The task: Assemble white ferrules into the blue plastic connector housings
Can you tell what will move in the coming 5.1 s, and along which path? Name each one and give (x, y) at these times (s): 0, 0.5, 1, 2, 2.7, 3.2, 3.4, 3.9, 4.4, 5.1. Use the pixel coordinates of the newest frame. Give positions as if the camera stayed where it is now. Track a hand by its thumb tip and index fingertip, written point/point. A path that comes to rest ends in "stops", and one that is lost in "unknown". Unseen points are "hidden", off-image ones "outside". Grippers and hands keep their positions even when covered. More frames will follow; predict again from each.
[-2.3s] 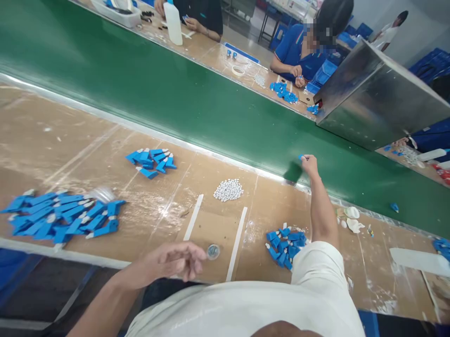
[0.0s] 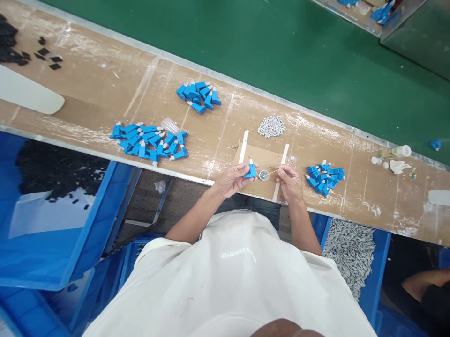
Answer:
blue connector housing with white tip: (251, 170) (263, 183) (263, 185) (260, 186) (241, 174) (241, 173) (241, 173) (242, 173) (243, 171) (256, 176)
thin applicator stick: (273, 172) (281, 181) (277, 180) (272, 181) hidden hidden hidden hidden hidden hidden
left hand: (252, 168)/(256, 166) (265, 180)/(266, 178) (265, 181)/(265, 181) (261, 182)/(262, 182) (242, 171)/(241, 168) (240, 169)/(242, 168) (239, 169)/(242, 168) (240, 169)/(243, 169) (242, 167)/(245, 165) (257, 171)/(257, 169)
right hand: (278, 170)/(277, 169) (292, 178)/(290, 176) (285, 180)/(281, 179) (283, 181)/(279, 181) (283, 152)/(281, 148) (273, 137)/(268, 140) (272, 137)/(268, 139) (269, 137)/(268, 140) (271, 145)/(274, 148) (267, 170)/(267, 172)

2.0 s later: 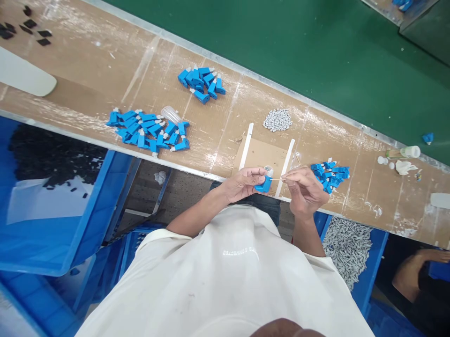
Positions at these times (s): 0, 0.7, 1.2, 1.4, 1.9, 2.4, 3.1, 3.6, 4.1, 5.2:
blue connector housing with white tip: (264, 183) (245, 169) (245, 168) (245, 169) (246, 168) (247, 167) (262, 172) (260, 172) (259, 173) (193, 77)
left hand: (266, 180)/(267, 179) (246, 166)/(244, 163) (244, 165)/(246, 163) (243, 164)/(246, 163) (244, 164)/(247, 164) (246, 163)/(249, 161) (264, 168)/(263, 165) (262, 167)/(260, 164) (262, 170)/(260, 166) (192, 72)/(195, 76)
right hand: (290, 179)/(285, 179) (289, 149)/(287, 144) (279, 132)/(273, 135) (278, 132)/(273, 134) (275, 132)/(273, 135) (278, 140)/(280, 143) (274, 167)/(274, 169) (267, 167)/(268, 168) (263, 170)/(269, 169) (307, 166)/(306, 161)

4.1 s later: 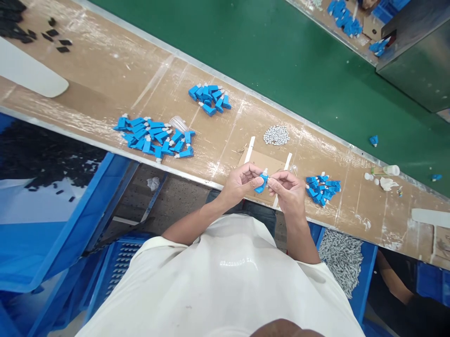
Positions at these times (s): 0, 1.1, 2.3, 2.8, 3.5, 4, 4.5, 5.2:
blue connector housing with white tip: (262, 183) (202, 92) hidden hidden hidden hidden hidden hidden
blue connector housing with white tip: (374, 140) (374, 140) (349, 195) (279, 184) (259, 172) (256, 172) (262, 176) (267, 181)
left hand: (265, 180)/(262, 176) (202, 87)/(204, 92) (303, 179)/(289, 186) (257, 182)/(258, 181) (250, 178)/(253, 177) (250, 176)/(250, 175) (258, 177)/(261, 182) (265, 181)/(266, 188)
right hand: (265, 181)/(270, 179) (304, 179)/(302, 173) (298, 191)/(287, 185) (281, 187)/(279, 180) (270, 178)/(265, 177) (267, 180)/(263, 180) (287, 177)/(282, 177) (282, 182)/(277, 180)

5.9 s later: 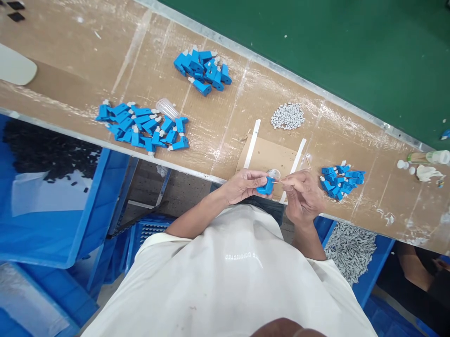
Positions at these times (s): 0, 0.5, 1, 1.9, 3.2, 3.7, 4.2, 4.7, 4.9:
blue connector housing with white tip: (266, 185) (256, 178) (250, 173) (252, 170) (270, 183) (272, 191) (201, 99) hidden hidden
blue connector housing with white tip: (446, 135) (446, 135) (446, 135) (446, 135) (446, 135) (446, 135) (446, 135) (446, 135) outside
thin applicator stick: (280, 182) (283, 172) hidden hidden hidden hidden hidden hidden hidden
left hand: (268, 180)/(272, 185) (258, 174)/(265, 176) (250, 168)/(256, 173) (252, 165)/(257, 168) (274, 184)/(271, 179) (278, 194)/(272, 188) (209, 101)/(206, 102) (219, 101)/(220, 97) (230, 123)/(221, 114)
right hand: (286, 184)/(279, 184) (285, 174)/(280, 171) (290, 134)/(286, 133) (286, 139)/(290, 142) (276, 181)/(276, 181) (278, 189)/(275, 179) (307, 180)/(305, 170) (371, 140)/(375, 137) (392, 116)/(408, 116)

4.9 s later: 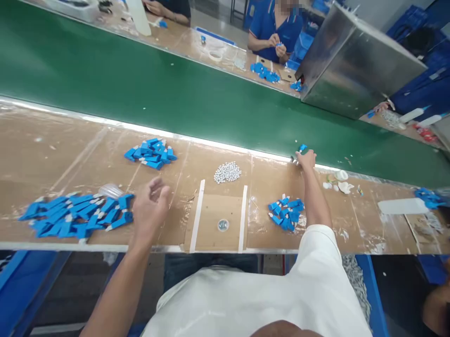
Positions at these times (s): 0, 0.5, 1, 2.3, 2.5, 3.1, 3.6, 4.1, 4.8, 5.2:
blue connector housing with white tip: (302, 149) (268, 151) (149, 314) (167, 243) (167, 247) (156, 270) (150, 271) (145, 274) (165, 245) (163, 240)
thin applicator stick: hidden hidden hidden (226, 219) (230, 215) (220, 229) (218, 230) (216, 232) (226, 212) hidden
left hand: (168, 187)/(161, 181) (199, 203)/(204, 199) (213, 233)/(223, 232) (193, 219)/(196, 218) (198, 221)/(201, 219) (210, 230)/(213, 232) (207, 232)/(212, 232) (207, 233)/(213, 233) (202, 226)/(203, 225) (197, 227)/(198, 224)
right hand: (297, 154)/(306, 152) (271, 154)/(272, 154) (229, 233)/(231, 213) (224, 219)/(224, 222) (231, 213)/(234, 215) (231, 226)/(231, 222) (226, 229)/(224, 226) (222, 232)/(221, 232) (230, 214)/(227, 212) (240, 175)/(237, 174)

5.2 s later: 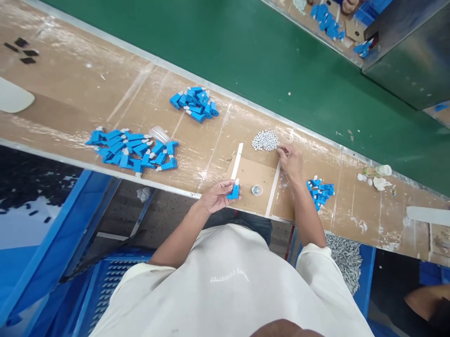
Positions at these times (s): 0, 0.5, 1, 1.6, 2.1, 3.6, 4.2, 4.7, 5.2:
blue connector housing with white tip: (234, 191) (239, 190) (244, 185) (260, 195) (259, 197) (255, 196) (261, 204) (226, 146) hidden
left hand: (237, 189)/(237, 187) (238, 187)/(241, 186) (243, 181)/(246, 180) (260, 192)/(260, 186) (260, 194)/(259, 189) (258, 195)/(257, 189) (263, 202)/(262, 200) (228, 143)/(223, 144) unknown
right hand: (279, 150)/(276, 148) (277, 148)/(274, 150) (278, 164)/(280, 162) (271, 196)/(271, 190) (271, 197)/(270, 191) (260, 194)/(261, 196) (266, 202)/(261, 191) (283, 196)/(275, 183) (312, 194)/(310, 189)

